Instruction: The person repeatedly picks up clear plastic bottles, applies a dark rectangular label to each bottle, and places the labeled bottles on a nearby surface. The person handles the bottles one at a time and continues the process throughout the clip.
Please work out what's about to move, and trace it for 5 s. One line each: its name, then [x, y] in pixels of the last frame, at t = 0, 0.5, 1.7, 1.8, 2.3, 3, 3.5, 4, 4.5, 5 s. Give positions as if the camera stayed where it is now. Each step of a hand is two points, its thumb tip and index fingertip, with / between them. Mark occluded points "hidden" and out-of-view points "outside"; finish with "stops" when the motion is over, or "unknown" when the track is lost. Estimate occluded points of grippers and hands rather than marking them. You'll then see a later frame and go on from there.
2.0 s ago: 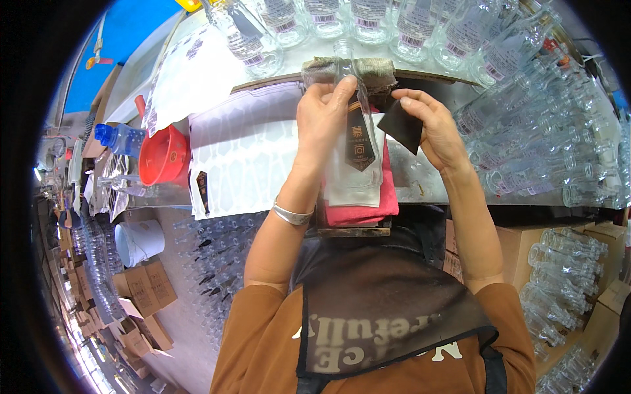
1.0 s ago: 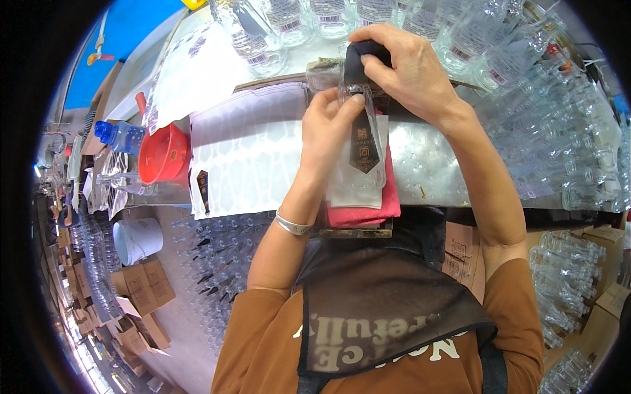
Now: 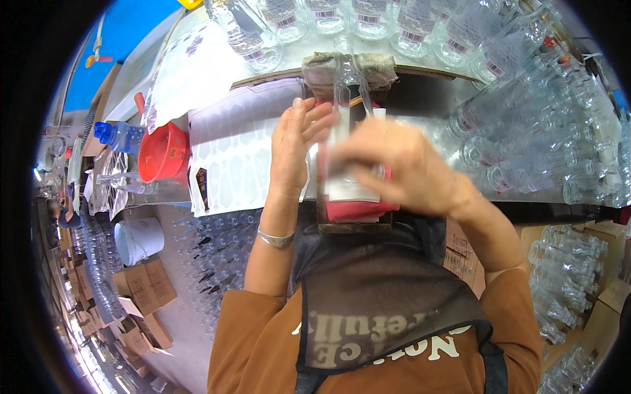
clear glass bottle: [351, 120] [353, 138] [355, 137] [355, 137] [355, 131] [357, 124] stops
black squeegee card: hidden hidden [374, 62] [382, 56] [391, 107] [428, 171] [443, 204] [434, 202] [429, 207] [424, 211]
clear barcode label: hidden hidden hidden hidden hidden hidden [111, 135] [111, 135] [119, 135] [127, 136]
left hand: [294, 100]/[313, 101] [356, 193]/[325, 124] [364, 187]/[323, 122] [363, 187]/[323, 123] [357, 186]/[320, 124] [371, 183]/[332, 125] [180, 91]/[152, 100] [166, 138]/[154, 133] [173, 107]/[163, 100] [161, 127]/[159, 125]
right hand: [356, 157]/[339, 144] [398, 147]/[385, 129] [373, 82]/[364, 64] [379, 73]/[372, 55] [385, 116]/[377, 98] [395, 158]/[389, 146] [428, 155]/[428, 143] [424, 155]/[424, 142] [419, 162]/[419, 150] [416, 168]/[416, 155]

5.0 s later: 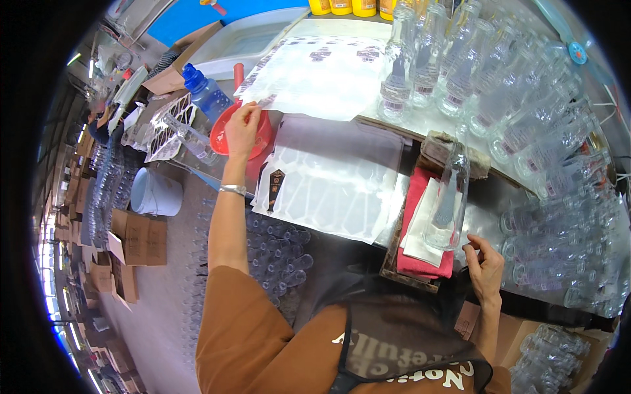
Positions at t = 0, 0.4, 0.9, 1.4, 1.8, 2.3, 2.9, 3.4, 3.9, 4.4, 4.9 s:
clear glass bottle: [449, 197] [447, 198] [449, 194] [448, 199] [445, 196] [447, 199] [446, 200] [441, 207] [446, 202] stops
black squeegee card: [462, 284] [463, 277] [464, 269] [464, 259] [452, 257] [480, 234] [480, 192] [445, 190] [483, 170] [476, 191] [462, 187]
clear barcode label: [264, 101] [464, 191] [476, 219] [490, 229] [474, 220] [479, 226] [483, 228] [460, 220] [464, 217] [470, 219] [477, 220]
left hand: [257, 110]/[255, 106] [379, 155]/[378, 155] [445, 235]/[447, 226] [439, 207]/[447, 174] [439, 213]/[447, 183] [439, 216]/[448, 185] [440, 216]/[446, 180] [438, 249]/[426, 181] [437, 248]/[414, 180] [427, 246]/[422, 191] [429, 247]/[423, 189]
right hand: [469, 248]/[471, 237] [443, 251]/[460, 221] [439, 246]/[459, 218] [465, 219]/[466, 203] [450, 216]/[456, 195] [491, 203]/[474, 202] [480, 197]/[483, 176] [458, 185]/[455, 174] [466, 184]/[465, 172] [468, 212]/[470, 200] [471, 180]/[473, 165]

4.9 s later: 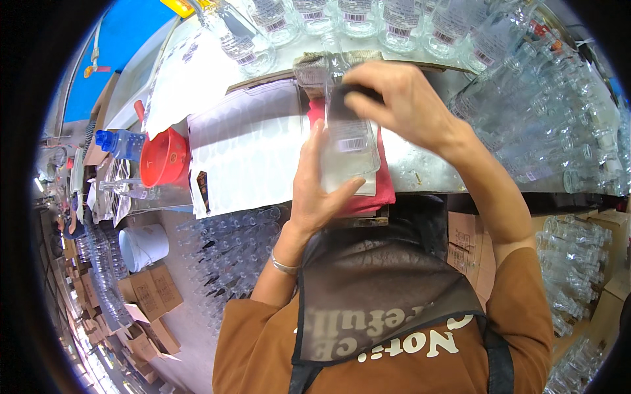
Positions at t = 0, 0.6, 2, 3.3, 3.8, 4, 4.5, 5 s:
clear glass bottle: [350, 123] [346, 91] hidden hidden hidden hidden hidden hidden
clear glass bottle: hidden hidden hidden [366, 124] [348, 122] [343, 124] [349, 121] [349, 118]
black squeegee card: [350, 100] [396, 98] [580, 137] [426, 114] [396, 210] hidden hidden hidden
black tie-shaped label: [203, 187] [203, 187] [203, 187] [203, 187] [203, 187] [203, 187] [203, 187] [224, 198]
left hand: [357, 180]/[317, 122] [350, 112]/[321, 84] [380, 166]/[382, 131] [371, 157]/[357, 97] [343, 142]/[317, 110] [336, 147]/[328, 120] [331, 149]/[303, 120] [268, 201]/[245, 183]
right hand: [356, 87]/[353, 70] [385, 64]/[373, 61] [580, 93]/[587, 92] [384, 39]/[384, 38] [369, 165]/[374, 132] [368, 169]/[374, 128] [382, 171]/[381, 137] [408, 165]/[405, 146]

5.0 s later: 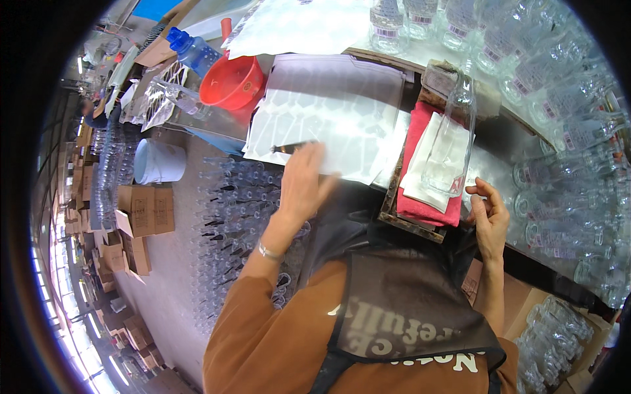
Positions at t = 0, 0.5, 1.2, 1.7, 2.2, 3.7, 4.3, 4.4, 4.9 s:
black squeegee card: hidden hidden [469, 222] hidden hidden [460, 226] [489, 196] [486, 192] [478, 177]
black tie-shaped label: [292, 149] [320, 141] [465, 152] [460, 150] [460, 151] [455, 146] [465, 147] stops
left hand: [328, 172]/[315, 144] [318, 144]/[324, 140] [442, 186]/[446, 175] [447, 147]/[461, 111] [447, 146]/[461, 110] [438, 161]/[431, 116] [443, 145]/[439, 99] [446, 139]/[447, 95] unknown
right hand: [473, 198]/[476, 181] [480, 198]/[479, 186] [474, 176]/[472, 162] [455, 156]/[460, 139] [455, 156]/[460, 138] [454, 168]/[456, 157] [511, 157]/[486, 154] [507, 160]/[484, 160] [495, 160]/[483, 153]

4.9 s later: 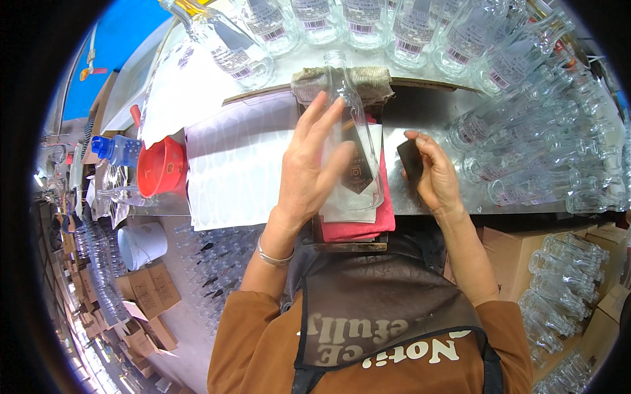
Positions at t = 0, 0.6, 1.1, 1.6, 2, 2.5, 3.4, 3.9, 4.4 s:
black squeegee card: [410, 162] [366, 73] [348, 76] [345, 100] [365, 78] [377, 202] [415, 201] [399, 220] [401, 219]
right hand: [422, 136]/[407, 132] [367, 70]/[354, 51] [350, 70]/[331, 54] [354, 108]/[333, 97] [361, 103]/[351, 87] [393, 201]/[379, 190] [417, 160]/[403, 154] [369, 175]/[376, 161] [370, 174]/[374, 162]

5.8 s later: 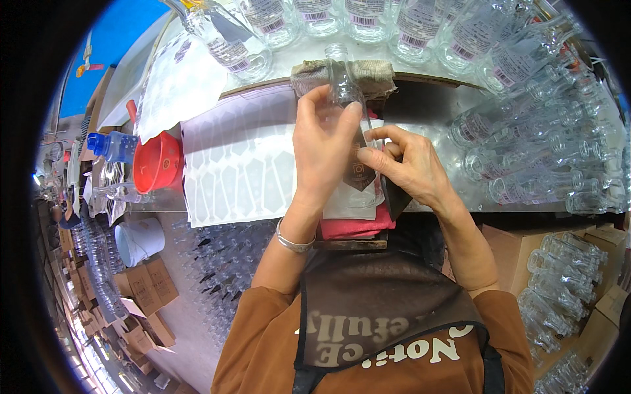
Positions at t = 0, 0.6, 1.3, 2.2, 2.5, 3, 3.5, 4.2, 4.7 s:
clear glass bottle: [355, 140] [354, 143] [353, 142] [352, 141] [353, 141] [353, 141] [353, 141] [358, 133] [369, 129]
black squeegee card: [395, 195] [368, 86] [380, 93] [388, 96] [369, 124] [379, 107] [390, 90] [428, 177] [441, 219]
black tie-shaped label: [360, 162] [359, 160] [357, 154] [355, 152] [357, 147] [357, 147] [357, 147] [348, 142] [366, 138]
left hand: [355, 107]/[328, 90] [364, 130]/[329, 95] [337, 85]/[333, 96] [330, 95]/[336, 95] [305, 106]/[320, 102] [302, 130]/[306, 117] [337, 176]/[313, 122] [367, 199]/[329, 143] [223, 46]/[201, 39]
right hand: [362, 155]/[372, 140] [370, 78]/[355, 56] [381, 82]/[390, 61] [389, 88]/[401, 73] [388, 139]/[381, 126] [351, 197]/[337, 191] [378, 113]/[371, 97] [392, 178]/[387, 158] [428, 160]/[431, 147]

